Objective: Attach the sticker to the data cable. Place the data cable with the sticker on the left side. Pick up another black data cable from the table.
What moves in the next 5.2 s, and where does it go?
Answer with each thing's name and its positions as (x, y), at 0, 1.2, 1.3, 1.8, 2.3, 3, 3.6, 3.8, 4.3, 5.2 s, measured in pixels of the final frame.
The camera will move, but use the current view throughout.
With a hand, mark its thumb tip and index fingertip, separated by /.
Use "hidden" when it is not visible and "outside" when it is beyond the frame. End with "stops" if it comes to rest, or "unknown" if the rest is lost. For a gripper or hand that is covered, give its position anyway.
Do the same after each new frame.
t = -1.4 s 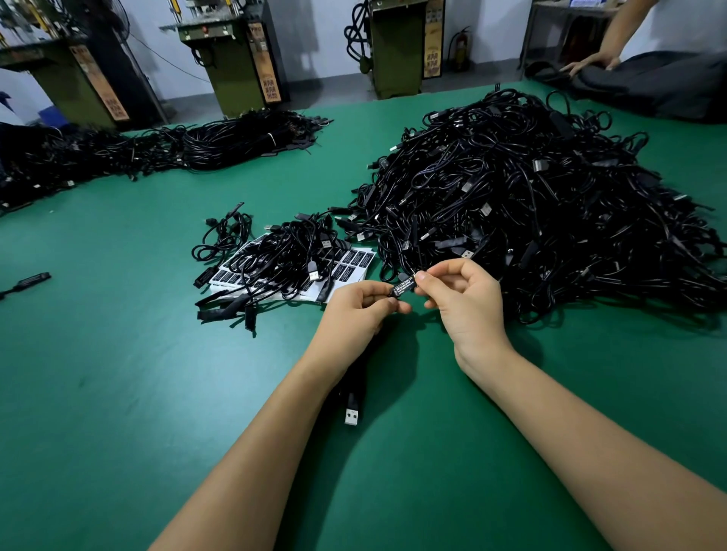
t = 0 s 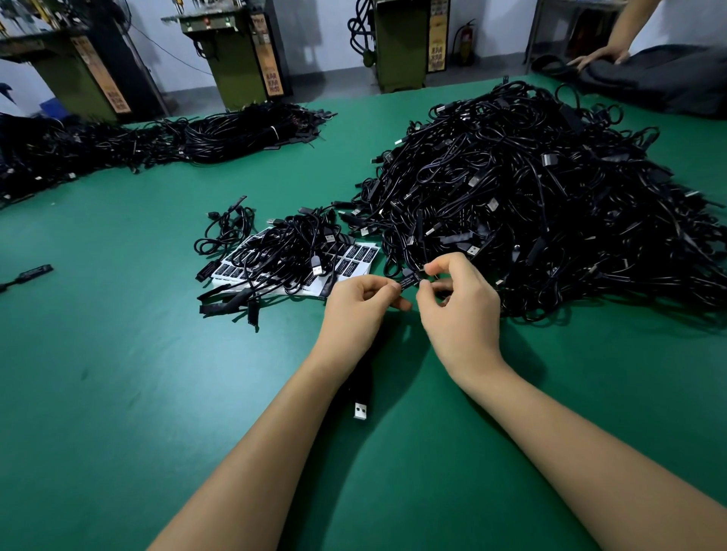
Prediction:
black bundled USB data cable: (365, 354) (360, 353) (360, 353) (360, 357) (351, 338) (215, 176) (249, 215) stops
black bundled USB data cable: hidden hidden hidden hidden hidden hidden hidden (318, 273) (315, 269) (362, 317)
small black printed sticker: (409, 281) (410, 285) (412, 281) (393, 271) (376, 262) hidden hidden hidden hidden hidden
left hand: (394, 283)/(407, 296) (397, 283)/(406, 295) (396, 282)/(405, 293) (408, 286)/(408, 297) (362, 278)/(375, 270) (200, 205)/(213, 198) (256, 230)/(250, 218) (319, 269)/(319, 268) (320, 276)/(320, 291) (386, 277)/(399, 268)
right hand: (429, 281)/(429, 273) (421, 278)/(414, 274) (431, 272)/(418, 270) (412, 279)/(408, 286) (440, 264)/(424, 271) (423, 268)/(418, 281) (451, 265)/(447, 264) (466, 269)/(461, 263) (461, 271)/(454, 266) (410, 274)/(401, 301)

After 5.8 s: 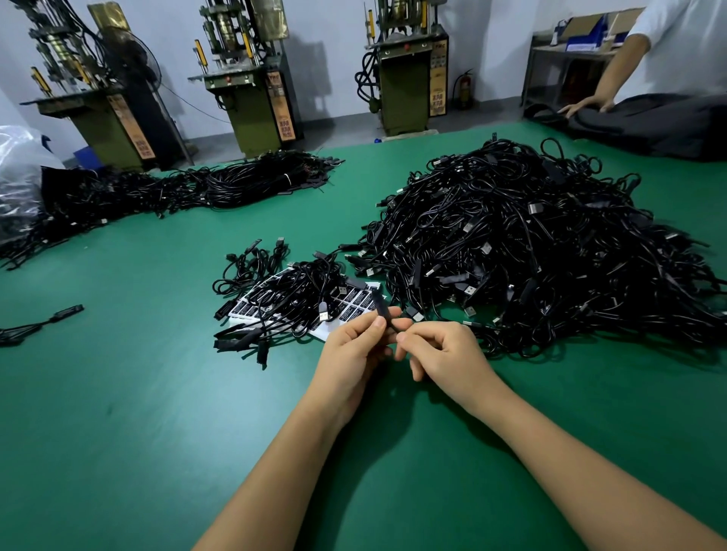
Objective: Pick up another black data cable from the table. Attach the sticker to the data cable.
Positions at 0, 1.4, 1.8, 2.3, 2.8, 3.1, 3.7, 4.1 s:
black bundled USB data cable: (370, 358) (269, 381) (277, 377) stops
left hand: (385, 319)/(402, 314) (338, 317)/(331, 320) (351, 318)/(342, 321) stops
right hand: (399, 335)/(400, 362) (420, 322)/(415, 323) (390, 301)/(383, 296) (369, 300)/(370, 296) (376, 299)/(374, 294) (375, 299)/(373, 293) (376, 301)/(373, 297) (381, 301)/(375, 294)

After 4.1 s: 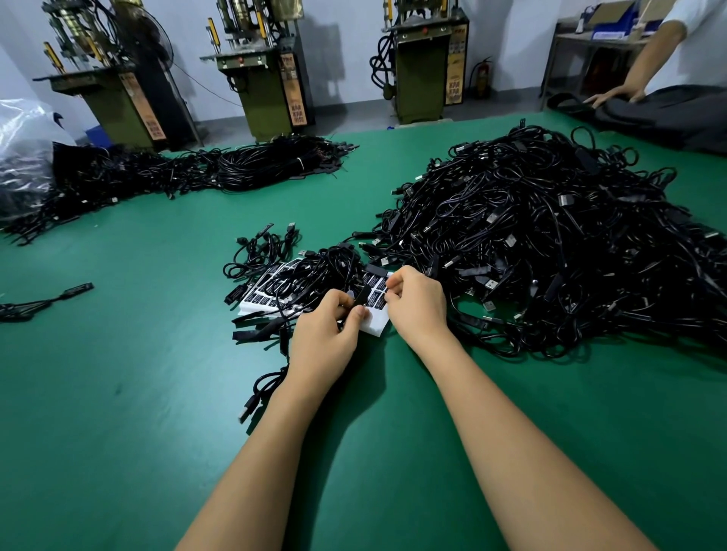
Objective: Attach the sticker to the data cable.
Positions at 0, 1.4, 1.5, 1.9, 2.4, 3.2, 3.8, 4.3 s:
black bundled USB data cable: (286, 366) (286, 366) (286, 366) (287, 364) (286, 365) (310, 370) (325, 372) (323, 371)
small black printed sticker: hidden (377, 303) (377, 303) (378, 298) (380, 298) (448, 299) (436, 321) (433, 329)
left hand: (360, 306)/(350, 312) (363, 307)/(353, 313) (364, 308)/(353, 313) (364, 307)/(354, 313) (365, 307)/(354, 312) (382, 308)/(386, 312) (412, 333)/(427, 327) (417, 339)/(431, 334)
right hand: (396, 291)/(390, 284) (393, 297)/(388, 289) (394, 297)/(388, 288) (392, 293)/(383, 288) (394, 290)/(392, 288) (461, 296)/(451, 302) (445, 310)/(445, 319) (438, 319)/(442, 328)

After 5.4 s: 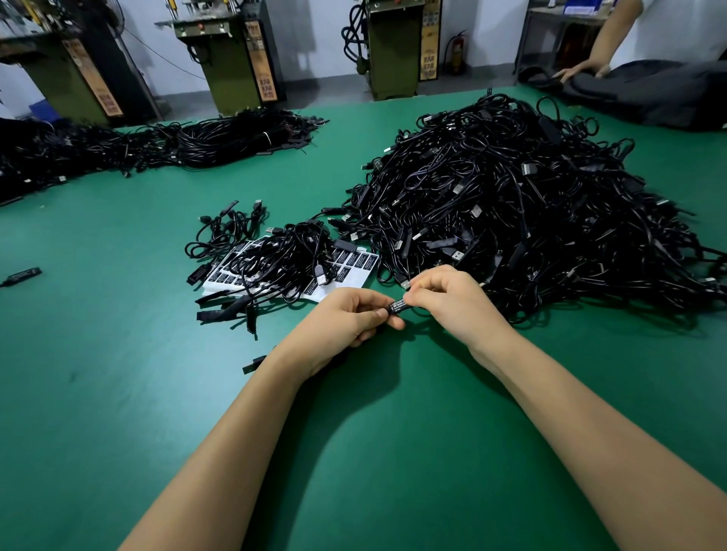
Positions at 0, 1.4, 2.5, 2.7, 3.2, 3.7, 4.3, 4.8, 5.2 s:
left hand: (384, 314)/(400, 308) (395, 304)/(404, 318) (389, 296)/(395, 313) (387, 295)/(394, 309) (389, 306)/(399, 314) stops
right hand: (402, 294)/(405, 302) (404, 298)/(409, 307) (392, 296)/(398, 295) (402, 288)/(400, 290) (403, 291)/(410, 285) (397, 295)/(398, 294) (401, 284)/(404, 281) stops

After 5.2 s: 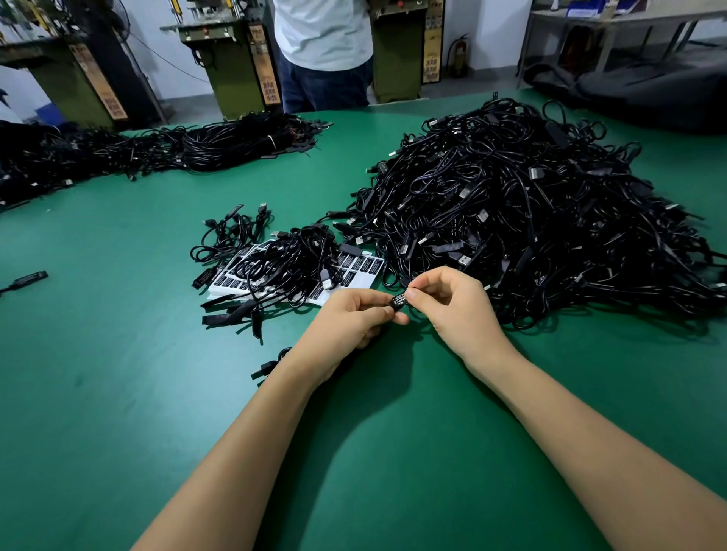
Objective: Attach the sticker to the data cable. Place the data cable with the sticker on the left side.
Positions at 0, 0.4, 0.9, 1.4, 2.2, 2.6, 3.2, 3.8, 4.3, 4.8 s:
black bundled USB data cable: (295, 350) (295, 350) (301, 351) (299, 350) (298, 349) (294, 348) (273, 347) (200, 270) (176, 286) (176, 286)
black bundled USB data cable: hidden hidden hidden hidden hidden hidden hidden (434, 305) (434, 305) (410, 298)
small black printed sticker: (400, 300) (399, 302) (400, 300) (402, 297) (400, 297) (398, 304) (345, 277) hidden hidden hidden
left hand: (389, 311)/(399, 305) (391, 311)/(401, 304) (395, 301)/(406, 314) (392, 298)/(401, 309) (394, 297)/(392, 323) (391, 301)/(393, 318) (335, 277)/(338, 292) (205, 203)/(193, 212) (404, 301)/(400, 285) (380, 292)/(390, 291)
right hand: (405, 291)/(409, 290) (405, 294)/(409, 291) (404, 300)/(408, 297) (407, 279)/(411, 283) (395, 302)/(396, 294) (403, 296)/(398, 297) (412, 296)/(393, 286) (431, 281)/(421, 275) (503, 271)/(488, 255) (503, 259)/(491, 249)

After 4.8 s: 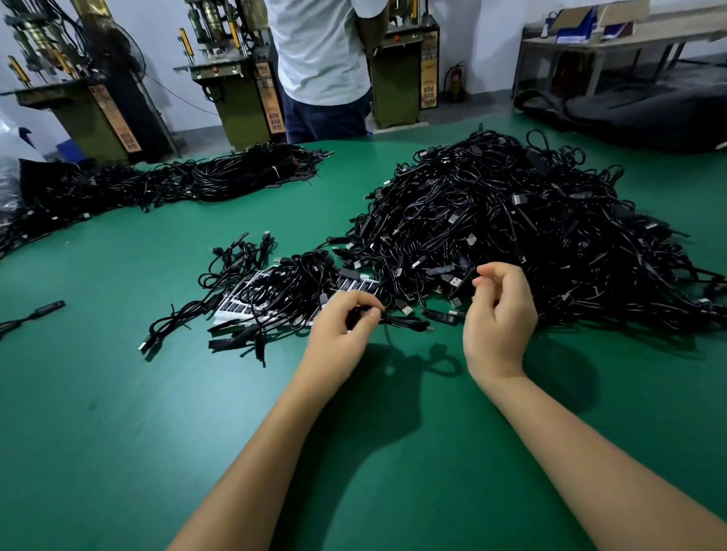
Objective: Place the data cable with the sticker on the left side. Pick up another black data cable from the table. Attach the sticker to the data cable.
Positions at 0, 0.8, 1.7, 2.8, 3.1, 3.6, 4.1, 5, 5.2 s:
black bundled USB data cable: (400, 320) (358, 339) (262, 375) (297, 382) (298, 381) (298, 381) (303, 381) (357, 388) (357, 388)
small black printed sticker: hidden hidden hidden (346, 284) (347, 283) (344, 276) (377, 283) (390, 311) (390, 311)
left hand: (374, 314)/(383, 313) (342, 276)/(362, 280) (293, 289)/(299, 302) (328, 311)/(332, 322) (328, 312)/(332, 321) (329, 313)/(332, 320) (331, 304)/(336, 315) (378, 321)/(388, 318) (378, 322)/(387, 319)
right hand: (489, 280)/(478, 271) (375, 347)/(377, 343) (420, 301)/(416, 306) (358, 287)/(356, 288) (362, 287)/(357, 291) (355, 287)/(348, 283) (388, 279)/(392, 273) (399, 302)/(415, 293) (397, 302)/(415, 294)

